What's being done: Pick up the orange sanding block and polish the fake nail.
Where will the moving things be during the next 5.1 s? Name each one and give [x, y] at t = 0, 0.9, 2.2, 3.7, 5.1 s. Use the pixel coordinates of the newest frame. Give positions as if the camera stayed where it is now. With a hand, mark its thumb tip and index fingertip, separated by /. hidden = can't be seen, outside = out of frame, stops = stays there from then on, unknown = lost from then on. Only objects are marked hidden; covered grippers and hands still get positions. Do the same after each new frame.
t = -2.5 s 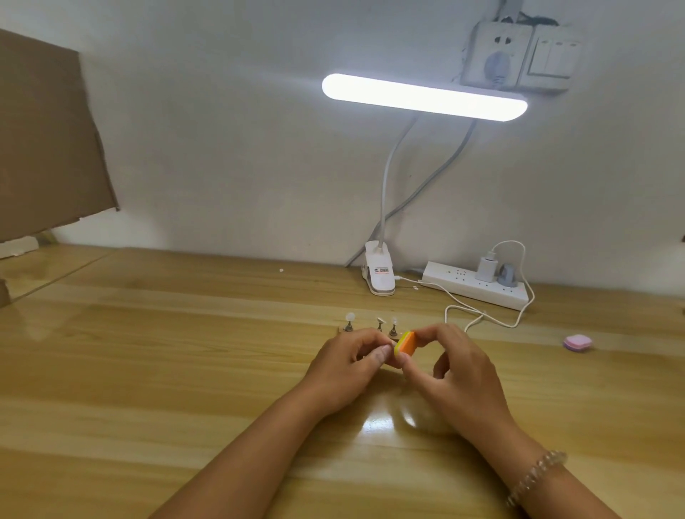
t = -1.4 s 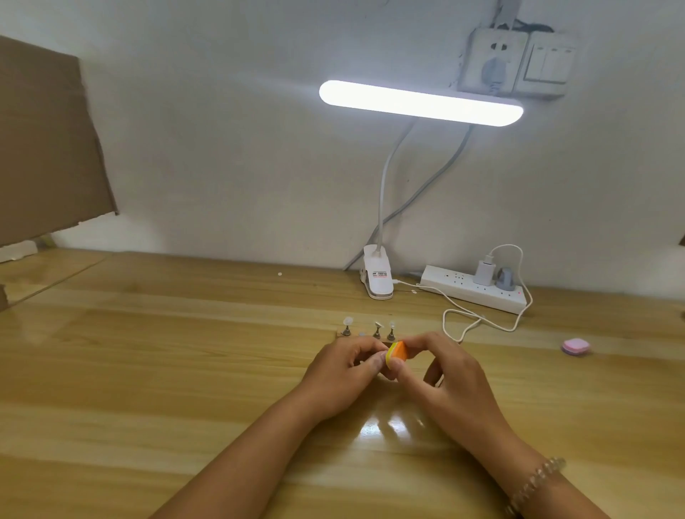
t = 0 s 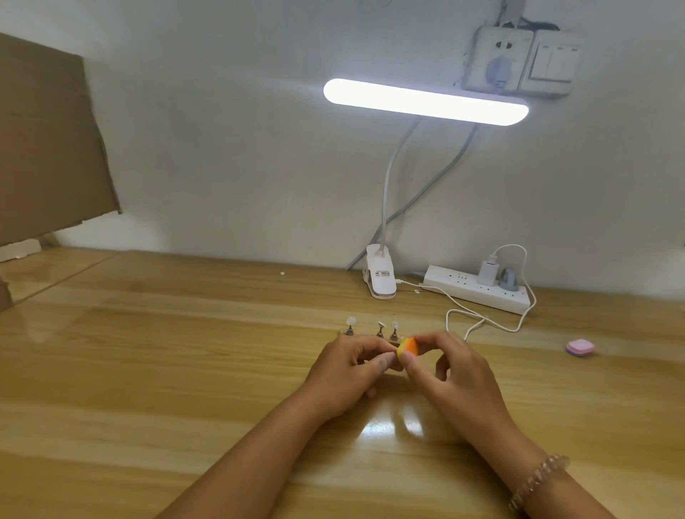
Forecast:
orange sanding block: [408, 348] [399, 354] [402, 350] [397, 349] [398, 358]
right hand: [400, 358]/[407, 348] [391, 370]/[404, 354] [392, 365]/[406, 352] [393, 365]/[400, 340] [391, 373]/[400, 356]

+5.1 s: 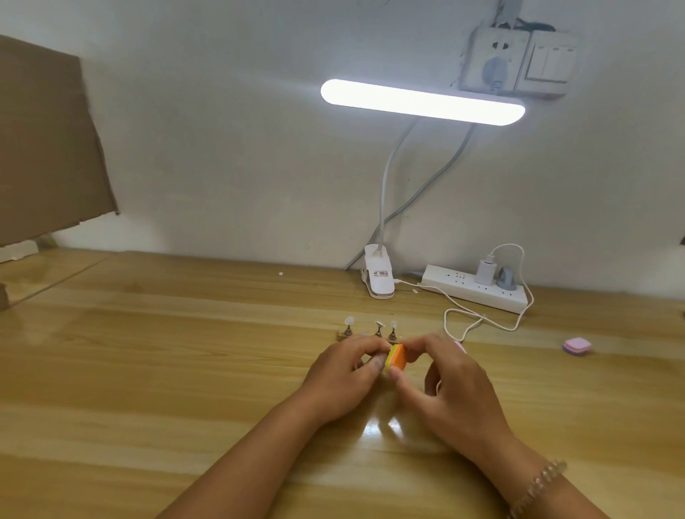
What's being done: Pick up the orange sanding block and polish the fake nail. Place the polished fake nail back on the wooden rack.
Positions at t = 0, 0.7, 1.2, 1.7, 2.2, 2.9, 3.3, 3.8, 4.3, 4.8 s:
orange sanding block: [396, 357] [413, 346] [413, 350] [406, 356] [406, 345] [398, 356] [406, 349] [429, 337] [413, 345] [412, 345]
fake nail on a small metal stand: [383, 356] [396, 359] [394, 358] [390, 358] [391, 353] [392, 355] [392, 357] [385, 340] [364, 322] [367, 328]
left hand: [384, 357]/[397, 357] [393, 360]/[404, 355] [391, 359]/[402, 355] [388, 358]/[399, 353] [386, 358]/[399, 359] [390, 363]/[403, 363] [389, 360]/[400, 356] [386, 345]/[389, 346] [366, 324]/[367, 320] [362, 331]/[357, 313]
right hand: [389, 373]/[398, 355] [400, 357]/[418, 353] [397, 360]/[424, 359] [395, 366]/[419, 360] [396, 363]/[408, 345] [388, 366]/[406, 359] [395, 361]/[410, 353] [420, 341]/[429, 342] [407, 349]/[419, 351] [405, 350]/[417, 350]

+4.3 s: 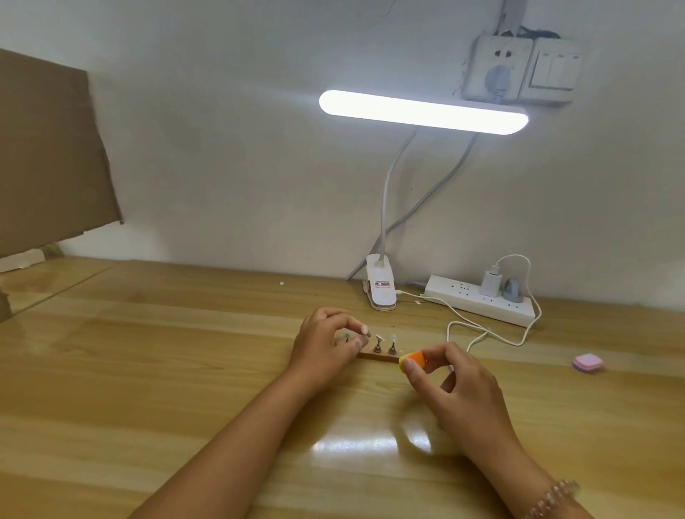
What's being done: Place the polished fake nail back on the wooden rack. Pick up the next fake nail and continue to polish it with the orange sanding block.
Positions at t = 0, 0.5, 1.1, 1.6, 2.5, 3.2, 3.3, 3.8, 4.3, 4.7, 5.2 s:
orange sanding block: [412, 361] [411, 361] [413, 357] [389, 377] [396, 369] [411, 359] [410, 358] [414, 355] [421, 351] [391, 375] [387, 380]
wide fake nail on a small metal stand: [347, 338] [348, 337] [353, 351] [363, 360] [383, 380] [349, 334] stops
fake nail on a small metal stand: [378, 344] [378, 344] [378, 344] [378, 344] [378, 344] [378, 344] [378, 344] [381, 342] [382, 345] [380, 371] [377, 376]
left hand: [365, 338]/[366, 333] [361, 344]/[356, 326] [357, 352]/[353, 356] [390, 386]/[394, 376] [390, 385]/[398, 381] [356, 337]/[351, 337] [358, 338]/[352, 339] [383, 341]/[382, 326] [382, 349]/[380, 342] [376, 367]/[387, 369] [380, 370]/[389, 374]
right hand: [405, 365]/[418, 367] [403, 367]/[416, 366] [403, 363]/[415, 360] [383, 385]/[399, 379] [387, 382]/[402, 376] [402, 368]/[416, 367] [402, 367]/[415, 366] [406, 362]/[419, 363] [410, 361]/[423, 353] [383, 391]/[394, 365] [379, 396]/[393, 375]

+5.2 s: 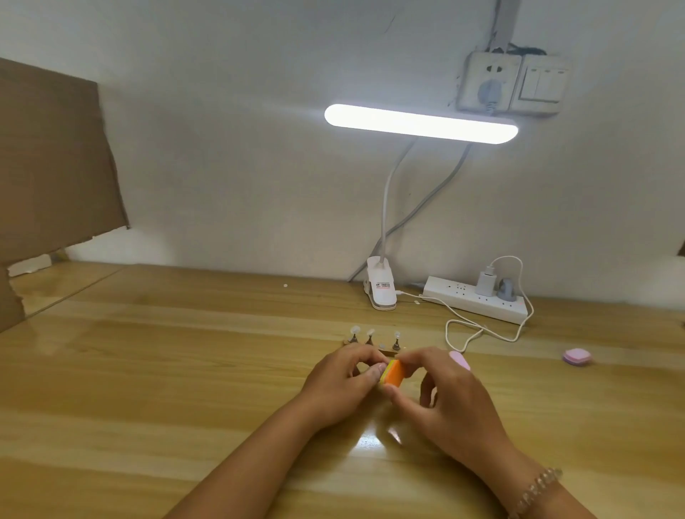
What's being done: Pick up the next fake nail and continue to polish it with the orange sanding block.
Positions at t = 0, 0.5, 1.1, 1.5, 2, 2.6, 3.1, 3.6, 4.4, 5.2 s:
orange sanding block: [392, 373] [393, 372] [404, 361] [398, 373] [411, 356] [393, 371] [392, 372] [391, 372] [390, 374] [396, 369]
right hand: [385, 387]/[397, 368] [386, 388]/[396, 367] [393, 375]/[405, 360] [387, 388]/[396, 366] [399, 376]/[410, 353] [383, 391]/[392, 365] [381, 386]/[393, 367] [381, 387]/[391, 365] [379, 392]/[393, 369] [385, 381]/[397, 365]

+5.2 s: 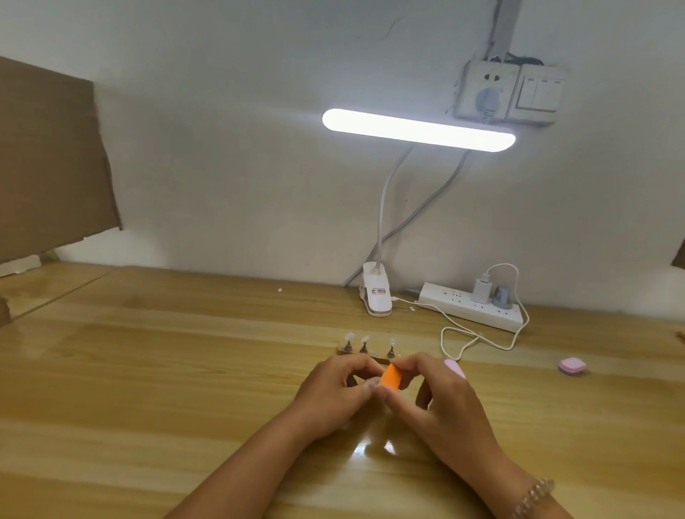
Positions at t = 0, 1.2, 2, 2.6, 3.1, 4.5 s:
orange sanding block: [391, 378] [395, 379] [385, 386] [401, 369] [392, 377] [401, 368]
right hand: [379, 391]/[392, 374] [381, 401]/[398, 378] [376, 403]/[394, 384] [387, 386]/[401, 374] [377, 389]/[399, 380] [389, 378]/[405, 373]

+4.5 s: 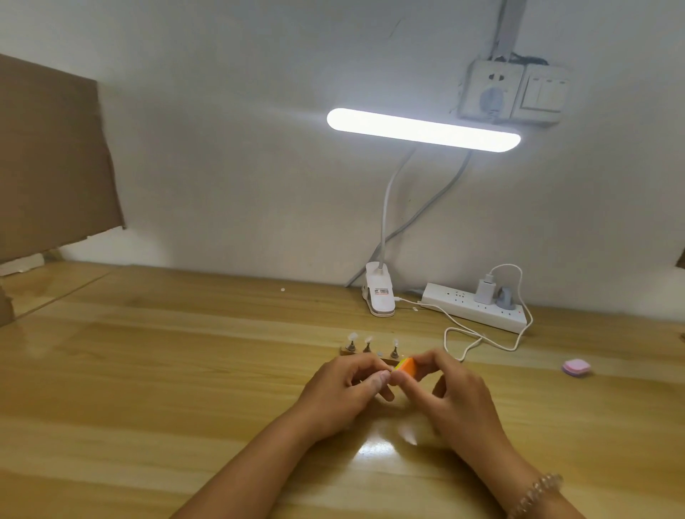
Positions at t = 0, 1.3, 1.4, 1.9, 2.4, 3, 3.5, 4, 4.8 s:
orange sanding block: [406, 368] [395, 377] [406, 369] [406, 370] [399, 369] [405, 367] [400, 370] [396, 376] [391, 381]
right hand: [393, 379]/[409, 373] [386, 386]/[402, 381] [396, 379]/[408, 375] [396, 374]/[403, 371] [392, 384]/[404, 370] [388, 386]/[409, 370] [389, 386]/[407, 375] [387, 388]/[405, 381] [380, 399]/[397, 380]

